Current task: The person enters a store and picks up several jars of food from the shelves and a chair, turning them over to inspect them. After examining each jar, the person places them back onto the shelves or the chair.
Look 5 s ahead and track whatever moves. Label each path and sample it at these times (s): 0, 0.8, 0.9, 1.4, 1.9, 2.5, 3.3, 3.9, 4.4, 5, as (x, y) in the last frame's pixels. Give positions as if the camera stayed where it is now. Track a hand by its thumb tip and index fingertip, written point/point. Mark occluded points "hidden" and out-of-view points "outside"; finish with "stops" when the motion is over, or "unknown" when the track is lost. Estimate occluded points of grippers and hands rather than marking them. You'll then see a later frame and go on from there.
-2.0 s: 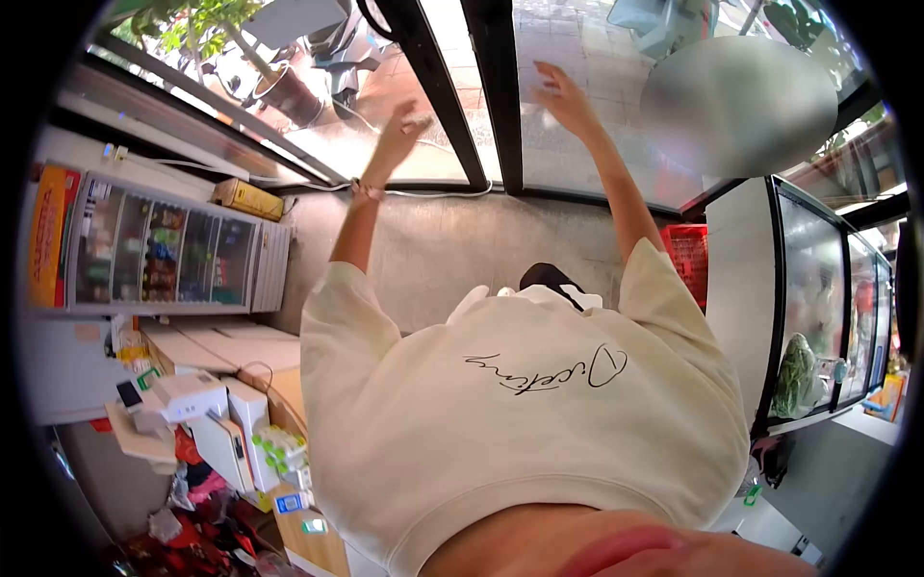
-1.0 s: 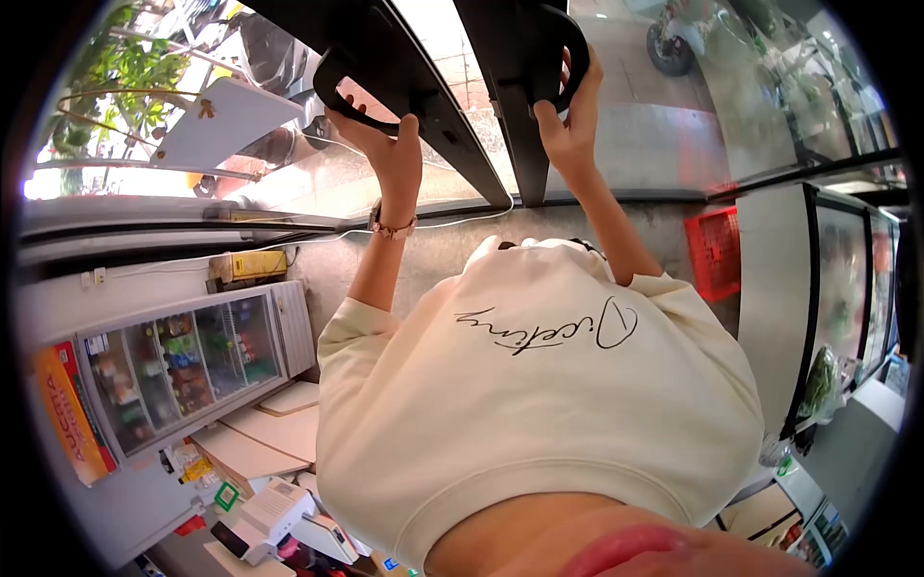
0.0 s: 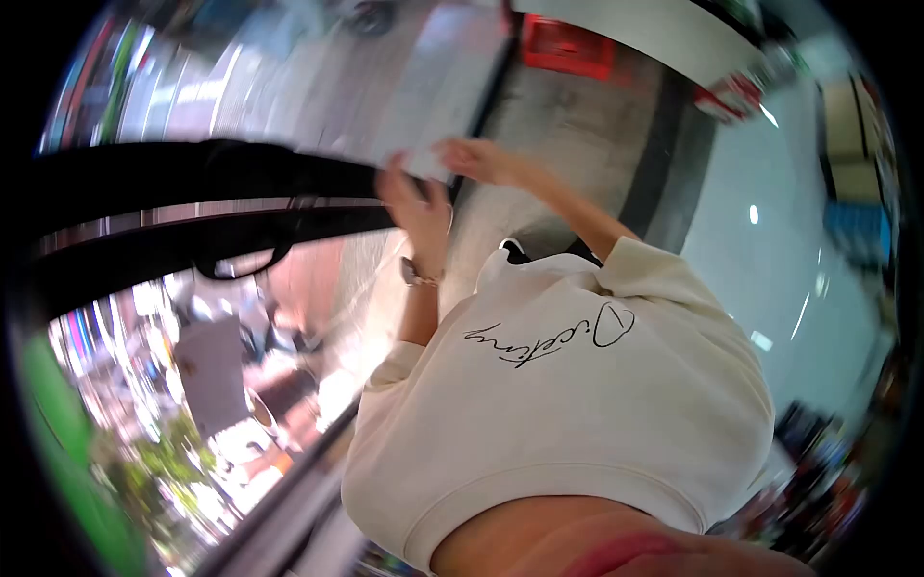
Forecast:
left hand: (430, 174)/(401, 154) (746, 222)/(740, 214) (761, 225)/(754, 219) (832, 239)/(826, 237) (853, 260)/(848, 258) (882, 273)/(880, 273) (896, 290)/(894, 288) (895, 291)/(894, 290) unknown
right hand: (450, 169)/(436, 145) (785, 320)/(779, 313) (805, 311)/(800, 304) (812, 326)/(807, 324) (833, 338)/(829, 335) (865, 311)/(862, 308) (890, 330)/(888, 329) (900, 323)/(898, 322) unknown

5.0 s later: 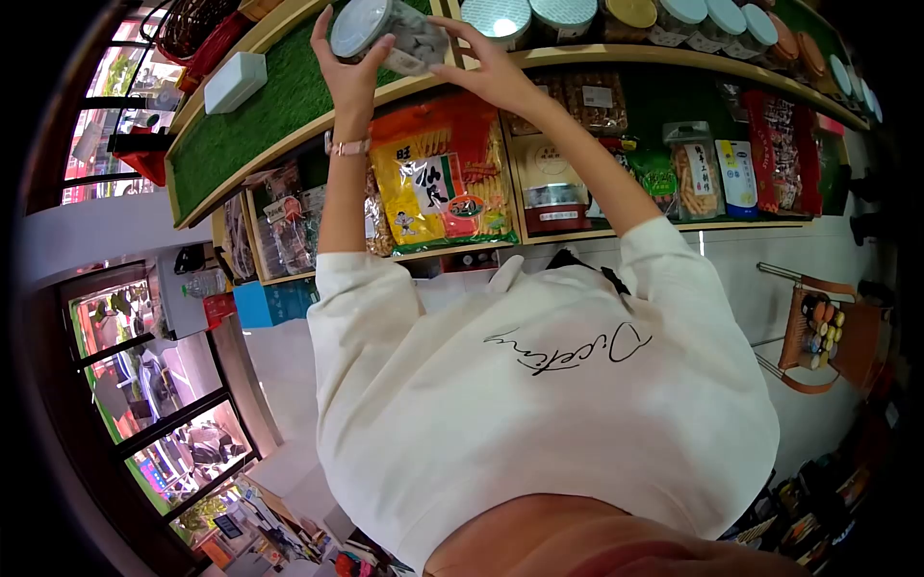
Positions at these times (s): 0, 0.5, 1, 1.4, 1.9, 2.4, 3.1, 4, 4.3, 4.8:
clear jar of grey dried plums with pale blue lid: (390, 35) (609, 109) (665, 279) (730, 420) (756, 491) (807, 458) (857, 405) (851, 383) (824, 355) (812, 335)
left hand: (388, 39)/(335, 14) (634, 74)/(614, 28) (695, 266)/(734, 237) (760, 419)/(770, 393) (779, 493)/(780, 479) (828, 459)/(827, 446) (874, 398)/(871, 388) (854, 387)/(859, 374) (822, 364)/(830, 351) (810, 344)/(818, 327)
right hand: (437, 71)/(436, 20) (595, 169)/(647, 101) (684, 323)/(649, 259) (701, 437)/(736, 429) (739, 507)/(749, 485) (792, 477)/(806, 447) (851, 424)/(852, 399) (848, 392)/(853, 391) (813, 372)/(812, 372) (800, 364)/(797, 361)

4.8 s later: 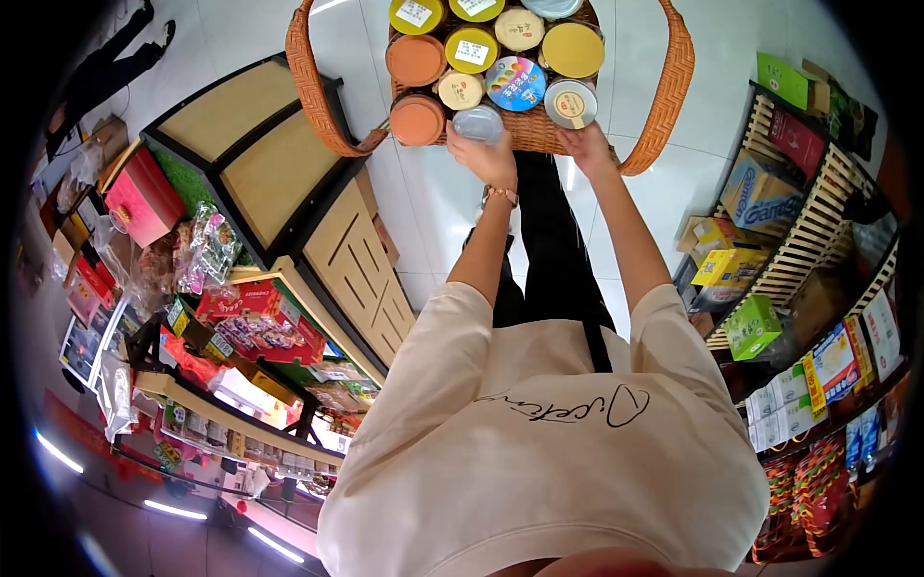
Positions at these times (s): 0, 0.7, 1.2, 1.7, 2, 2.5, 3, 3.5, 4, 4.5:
left hand: (503, 132)/(448, 125) (498, 172)/(464, 156) (475, 381)/(474, 372) (493, 477)/(490, 471) (466, 558)/(453, 558) (433, 571)/(424, 568) (426, 557)/(419, 552) (427, 544)/(422, 541) (402, 540)/(399, 537) (335, 488)/(333, 491)
right hand: (575, 114)/(573, 107) (534, 148)/(528, 144) (483, 291)/(483, 282) (476, 410)/(480, 400) (455, 340)/(459, 329) (297, 501)/(295, 498) outside (405, 576)/outside (385, 568)/(384, 572) (338, 524)/(334, 525)

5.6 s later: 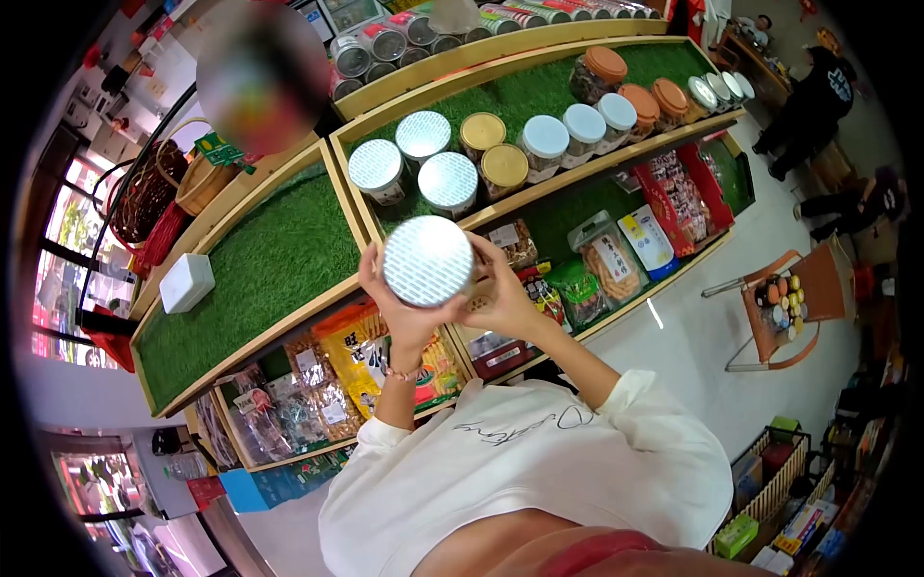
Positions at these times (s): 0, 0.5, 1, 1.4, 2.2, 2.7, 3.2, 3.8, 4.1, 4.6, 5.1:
jar with grey-and-white woven-pattern lid: (429, 263) (568, 349) (695, 399) (758, 411) (809, 368) (845, 325) (858, 333) (858, 339) (847, 323) (801, 330) (778, 336)
left hand: (464, 296)/(371, 244) (583, 423)/(544, 307) (695, 477)/(705, 364) (759, 472)/(776, 382) (824, 399)/(831, 332) (856, 336)/(859, 291) (867, 342)/(871, 305) (867, 344)/(865, 319) (854, 326)/(852, 308) (807, 331)/(805, 321) (781, 332)/(776, 329)
right hand: (457, 315)/(470, 236) (552, 412)/(630, 327) (696, 461)/(760, 373) (757, 460)/(802, 389) (802, 395)/(805, 357) (834, 344)/(832, 323) (861, 344)/(859, 334) (865, 343)/(861, 338) (855, 328)/(850, 324) (809, 330)/(798, 333) (783, 336)/(781, 336)

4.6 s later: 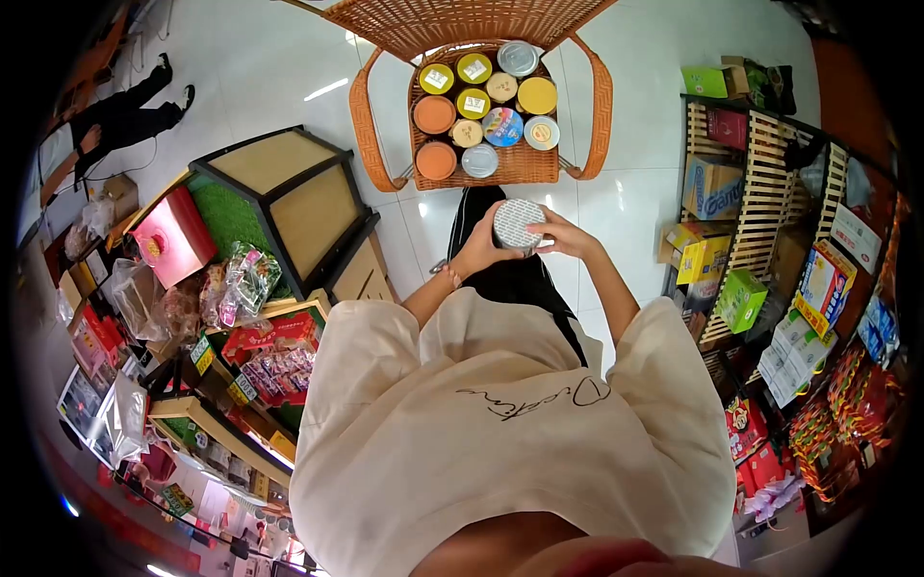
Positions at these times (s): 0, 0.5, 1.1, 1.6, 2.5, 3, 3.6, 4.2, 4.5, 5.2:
jar with grey-and-white woven-pattern lid: (518, 225) (519, 182) (516, 167) stops
left hand: (522, 254)/(508, 202) (512, 188)/(506, 174) (511, 180)/(511, 179) (475, 227)/(470, 221) (492, 361)/(484, 352) (507, 432)/(504, 428) (518, 451)/(516, 447) (445, 503)/(441, 501) (419, 524)/(415, 522) (346, 533)/(340, 539)
right hand: (530, 226)/(527, 210) (523, 188)/(527, 161) (524, 173)/(533, 159) (552, 225)/(553, 216) (544, 224)/(537, 208) (444, 379)/(436, 372) (446, 453)/(443, 453) (416, 515)/(413, 515) (402, 523)/(398, 523) (349, 542)/(336, 536)

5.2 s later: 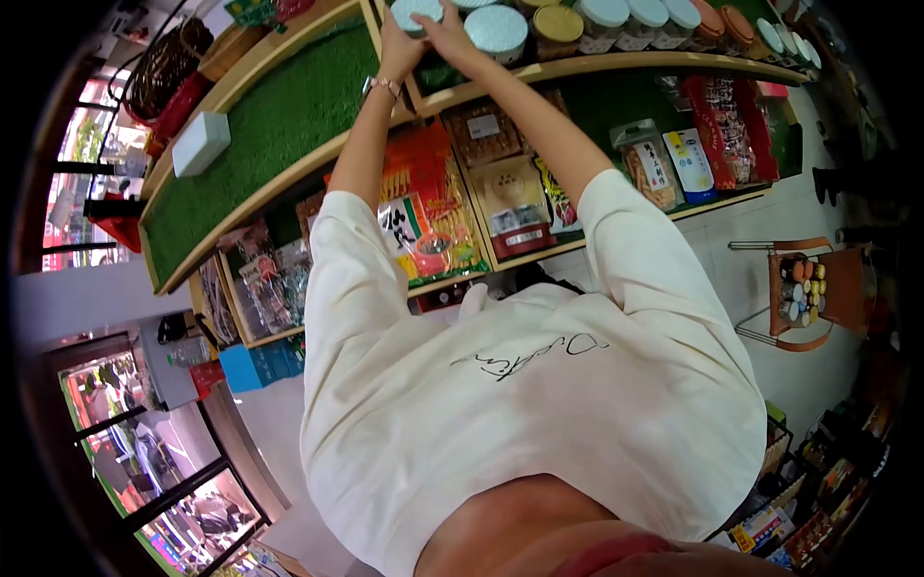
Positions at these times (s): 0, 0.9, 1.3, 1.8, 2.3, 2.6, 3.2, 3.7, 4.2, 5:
jar with grey-and-white woven-pattern lid: (417, 16) (464, 55) (645, 218) (749, 419) (750, 444) (787, 407) (840, 372) (854, 355) (838, 349) (812, 315)
left hand: (431, 29)/(396, 3) (493, 96)/(394, 31) (646, 296)/(623, 143) (730, 460)/(775, 392) (737, 463)/(769, 424) (779, 425)/(802, 391) (839, 382)/(851, 359) (853, 365)/(861, 345) (841, 359)/(848, 343) (812, 319)/(823, 313)
right hand: (413, 16)/outside (472, 130)/(523, 45) (614, 297)/(704, 246) (721, 459)/(759, 455) (738, 471)/(757, 465) (780, 433)/(794, 428) (841, 389)/(842, 389) (856, 374)/(856, 369) (842, 361)/(836, 355) (814, 323)/(808, 323)

